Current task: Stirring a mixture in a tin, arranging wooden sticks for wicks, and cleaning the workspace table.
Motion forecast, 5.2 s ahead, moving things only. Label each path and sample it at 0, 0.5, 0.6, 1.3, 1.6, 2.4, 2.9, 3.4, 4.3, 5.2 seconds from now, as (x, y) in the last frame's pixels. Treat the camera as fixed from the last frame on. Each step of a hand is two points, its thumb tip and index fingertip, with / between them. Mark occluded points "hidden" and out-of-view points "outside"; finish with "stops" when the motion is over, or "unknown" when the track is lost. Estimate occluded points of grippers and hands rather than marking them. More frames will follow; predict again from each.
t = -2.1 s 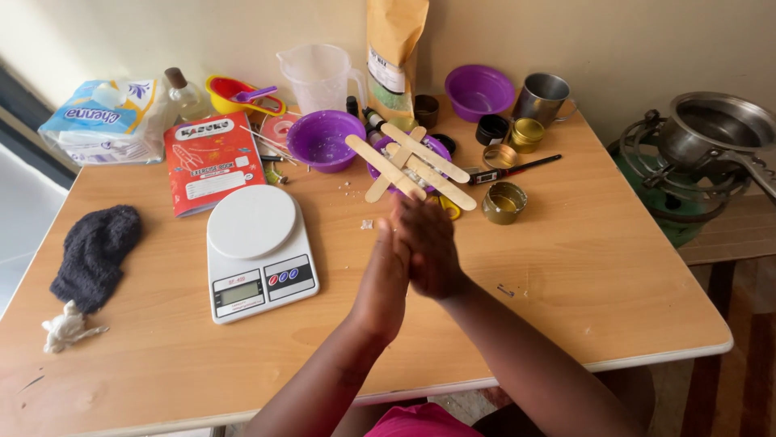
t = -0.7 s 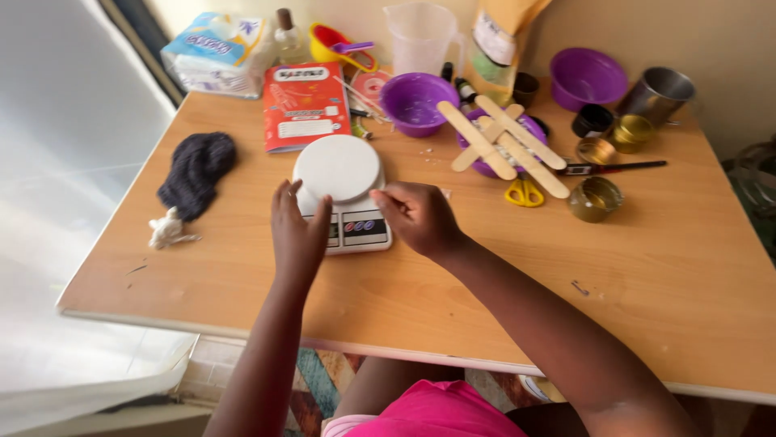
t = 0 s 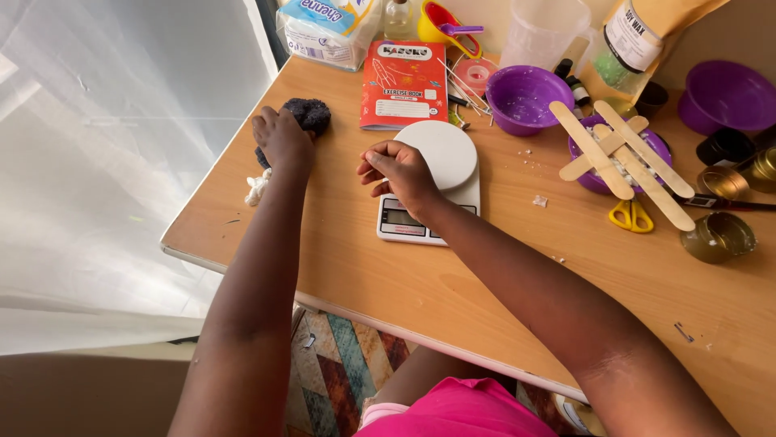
dark navy cloth: (297, 124) (302, 122) (304, 119) (534, 177) (664, 244) outside (730, 358) (723, 352) (733, 349) (695, 309)
olive-gold tin with mixture: (718, 238) (718, 238) (718, 238) (718, 238) (718, 238) (718, 238) (718, 238) (714, 231) outside outside
left hand: (303, 137)/(288, 125) (321, 144)/(290, 123) (309, 135)/(288, 116) (491, 123)/(515, 120) (574, 183)/(560, 180) (720, 345)/(685, 351) (599, 236)/(602, 233) (602, 260)/(589, 258) (594, 252)/(582, 252) (596, 248)/(585, 251)
right hand: (368, 154)/(364, 157) (376, 156)/(372, 158) (381, 157)/(377, 160) (543, 168)/(524, 143) (707, 250)/(680, 228) outside (759, 321)/outside (693, 239)/(761, 200) (695, 299)/outside (660, 261)/(695, 240)

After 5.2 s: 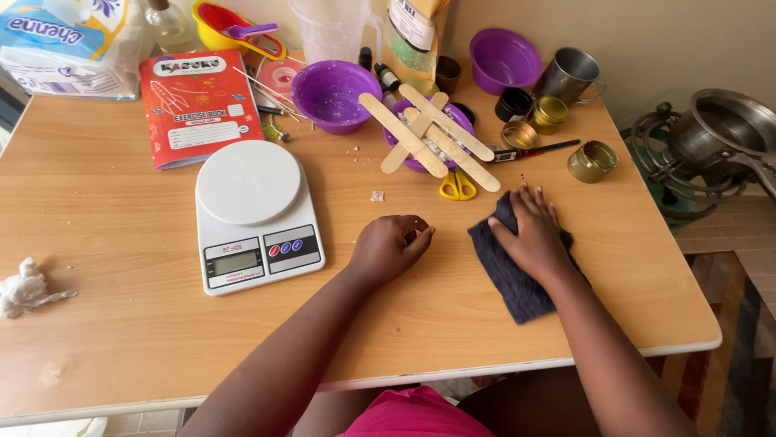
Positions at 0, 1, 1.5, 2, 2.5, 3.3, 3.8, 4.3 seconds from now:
dark navy cloth: (519, 261) (524, 258) (553, 281) (512, 278) (534, 283) (498, 293) (543, 281) (474, 281)
yellow-handled scissors: (456, 183) (456, 183) (456, 183) (466, 185) (494, 177) (468, 173) stops
left hand: (432, 231)/(427, 234) (428, 222)/(425, 228) (433, 238)/(425, 243) (448, 210)/(451, 201) (488, 201)/(490, 193) (374, 205)/(373, 194) (363, 193)/(364, 191) (341, 189)/(342, 181)
right hand: (489, 221)/(512, 193) (488, 221)/(490, 197) (531, 239)/(537, 217) (475, 238)/(475, 212) (510, 241)/(515, 222) (464, 256)/(458, 229) (528, 234)/(535, 218) (447, 241)/(445, 217)

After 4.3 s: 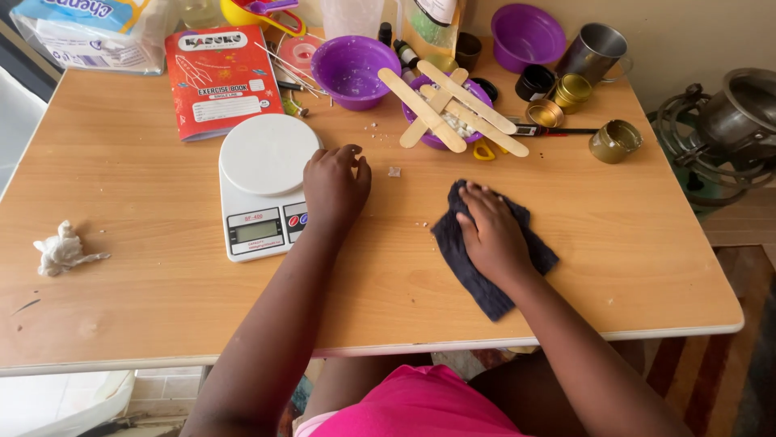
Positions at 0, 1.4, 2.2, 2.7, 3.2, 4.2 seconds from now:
dark navy cloth: (487, 250) (544, 243) (594, 239) (579, 224) (584, 235) (610, 245)
white digital kitchen scale: (272, 187) (275, 181) (266, 83) (240, 78) (254, 90) (258, 90)
left hand: (357, 160)/(358, 152) (273, 203)/(252, 196) (270, 117)/(261, 105) (243, 111)/(240, 100) (251, 130)/(254, 114) (264, 120)/(252, 107)
right hand: (461, 214)/(460, 191) (561, 204)/(547, 188) (598, 219)/(605, 202) (539, 187)/(545, 171) (583, 202)/(602, 176) (600, 212)/(611, 199)

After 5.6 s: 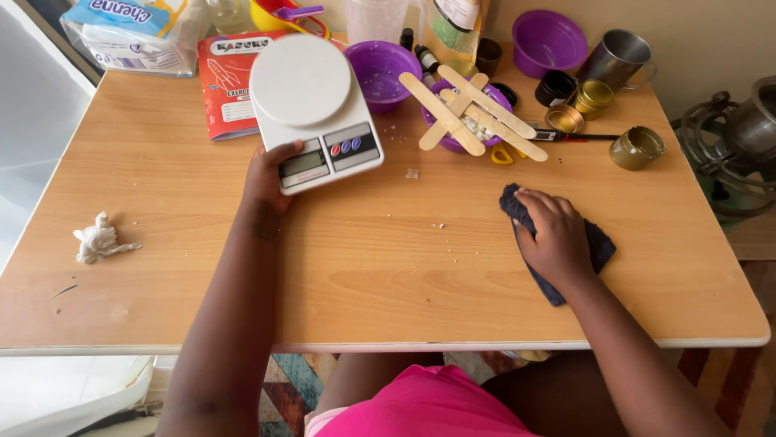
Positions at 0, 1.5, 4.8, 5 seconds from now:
dark navy cloth: (555, 245) (580, 248) (566, 253) (566, 253)
white digital kitchen scale: (314, 113) (303, 212) stops
white paper napkin: hidden hidden outside (316, 80)
left hand: (310, 139)/(297, 124) (286, 239)/(247, 228) (202, 99)/(214, 136) (200, 107)/(202, 139)
right hand: (517, 222)/(515, 195) (566, 209)/(566, 191) outside (339, 53)/(349, 58)

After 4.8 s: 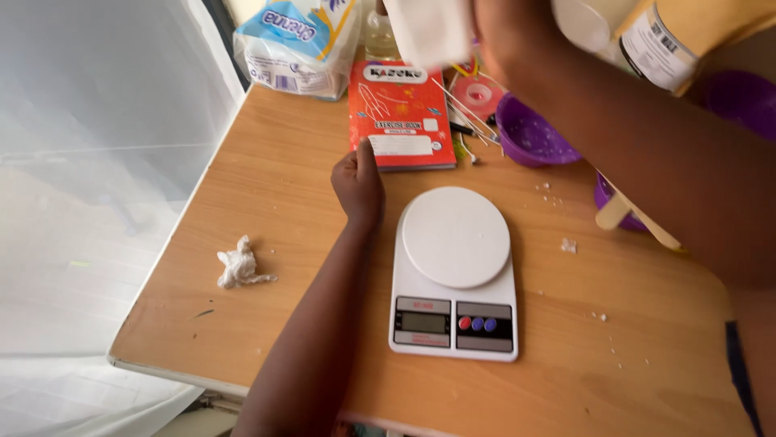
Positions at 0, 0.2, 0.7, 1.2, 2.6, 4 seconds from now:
dark navy cloth: (740, 370) (740, 370) (740, 370) (740, 370) outside outside
white paper napkin: (430, 30) (538, 157) outside (701, 415) (635, 306) (633, 305)
left hand: (365, 139)/(368, 178) (360, 146)/(356, 180) (696, 423)/(664, 338) outside/(698, 385) (625, 299)/(646, 284) (619, 297)/(638, 281)
right hand: (486, 9)/(494, 11) (583, 134)/(591, 140) (690, 402)/(700, 373) (742, 433)/(722, 414) outside (739, 362)/(745, 312)

